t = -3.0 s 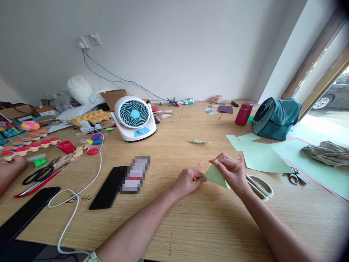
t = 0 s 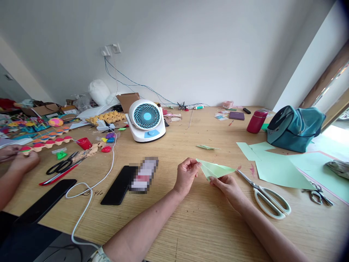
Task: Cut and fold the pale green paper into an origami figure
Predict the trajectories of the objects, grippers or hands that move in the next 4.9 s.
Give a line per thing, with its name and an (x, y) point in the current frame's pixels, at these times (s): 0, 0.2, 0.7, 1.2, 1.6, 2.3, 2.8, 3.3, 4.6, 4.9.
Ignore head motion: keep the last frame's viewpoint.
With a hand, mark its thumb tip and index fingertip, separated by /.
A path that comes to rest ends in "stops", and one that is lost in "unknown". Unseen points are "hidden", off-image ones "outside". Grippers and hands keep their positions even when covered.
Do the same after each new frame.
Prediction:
pale green folded paper triangle: (214, 170) (214, 169) (214, 169) (219, 171) (218, 166) (215, 166) (213, 166) (211, 165) (217, 171) (221, 175)
left hand: (202, 163)/(199, 167) (202, 163)/(199, 167) (201, 162)/(198, 166) (206, 168)/(202, 172) (204, 166)/(200, 171) (212, 174)/(209, 176) (211, 173)/(207, 174) (210, 171)/(206, 175) (215, 177)/(211, 180) (219, 180)/(214, 183)
right hand: (210, 177)/(212, 185) (210, 177)/(212, 186) (210, 177)/(212, 184) (211, 175)/(211, 177) (215, 172)/(213, 172) (214, 174)/(211, 174) (216, 172)/(219, 176) (215, 174)/(219, 180) (228, 185)/(227, 180) (220, 184)/(218, 188)

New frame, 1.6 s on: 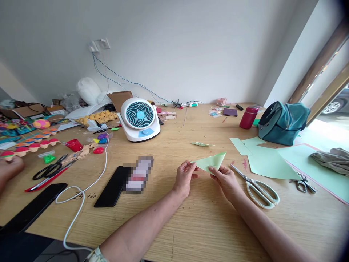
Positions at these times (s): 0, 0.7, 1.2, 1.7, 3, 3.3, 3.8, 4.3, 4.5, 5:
pale green folded paper triangle: (212, 162) (209, 163) (207, 162) (205, 161) (210, 167) (215, 170) (217, 173) (218, 172) (220, 175) (218, 175)
left hand: (198, 163)/(194, 168) (206, 171)/(203, 172) (205, 169)/(202, 171) (204, 168)/(201, 171) (209, 173)/(206, 176) (213, 175)/(209, 179) (215, 180)/(213, 179) (215, 179)/(213, 178) (219, 183)/(216, 180) (215, 180)/(215, 178)
right hand: (209, 168)/(208, 169) (208, 170)/(205, 170) (210, 168)/(213, 172) (208, 170)/(213, 176) (221, 180)/(221, 175) (214, 180)/(212, 184) (220, 177)/(214, 183) (219, 179)/(213, 173) (216, 179)/(211, 175) (227, 172)/(216, 170)

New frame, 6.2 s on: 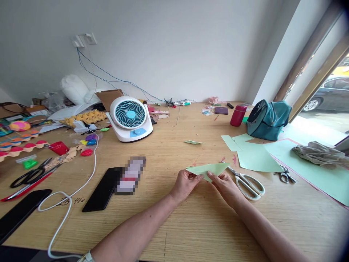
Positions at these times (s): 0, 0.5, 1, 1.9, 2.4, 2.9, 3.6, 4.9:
pale green folded paper triangle: (209, 170) (207, 170) (207, 169) (207, 170) (208, 169) (209, 169) (208, 166) (202, 182)
left hand: (207, 177)/(205, 177) (205, 176)/(203, 176) (203, 173)/(201, 175) (203, 174)/(201, 174) (199, 170)/(196, 173) (195, 166)/(196, 172) (189, 161)/(196, 166) (201, 175)/(198, 177)
right hand: (208, 173)/(202, 173) (222, 163)/(214, 161) (217, 166)/(210, 160) (203, 180)/(209, 187) (209, 173)/(208, 181) (213, 170)/(215, 180) (220, 165)/(214, 167) (214, 173)/(210, 179)

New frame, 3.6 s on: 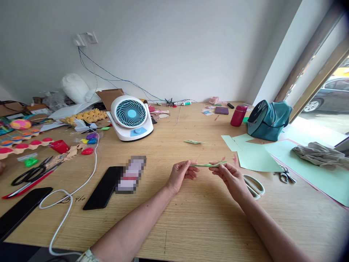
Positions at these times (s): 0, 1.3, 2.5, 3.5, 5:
pale green folded paper triangle: (208, 166) (202, 181) (198, 193) (195, 188) (203, 166)
left hand: (190, 161)/(197, 166) (202, 174)/(199, 176) (202, 179)/(196, 183) (198, 174)/(193, 178) (204, 174)/(200, 174)
right hand: (221, 165)/(215, 166) (215, 172)/(210, 179) (202, 183)/(207, 190) (201, 182)/(207, 190) (202, 180)/(209, 187)

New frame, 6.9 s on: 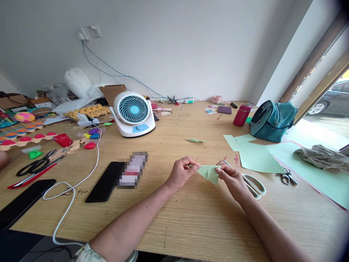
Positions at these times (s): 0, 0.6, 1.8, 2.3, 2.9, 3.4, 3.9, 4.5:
pale green folded paper triangle: (209, 173) (210, 173) (203, 176) (202, 183) (200, 186) (194, 189) (200, 190) (209, 201)
left hand: (201, 165)/(199, 170) (197, 161)/(197, 165) (202, 171)/(198, 160) (201, 173)/(205, 163) (200, 172)/(204, 165) (200, 169)/(203, 170) (199, 165)/(200, 173) (211, 202)/(207, 196)
right hand: (217, 169)/(217, 176) (218, 168)/(220, 175) (211, 173)/(208, 163) (208, 178)/(203, 168) (205, 181)/(210, 183) (203, 184)/(207, 188) (204, 187)/(206, 187) (210, 189)/(214, 195)

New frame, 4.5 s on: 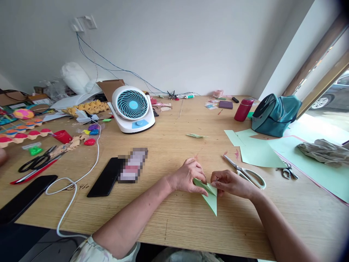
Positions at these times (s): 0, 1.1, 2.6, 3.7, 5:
pale green folded paper triangle: (209, 195) (215, 191) (211, 171) (211, 171) (217, 167)
left hand: (211, 196)/(207, 190) (208, 185)/(206, 184) (207, 173)/(202, 175) (204, 170)/(202, 171) (203, 167)/(201, 165)

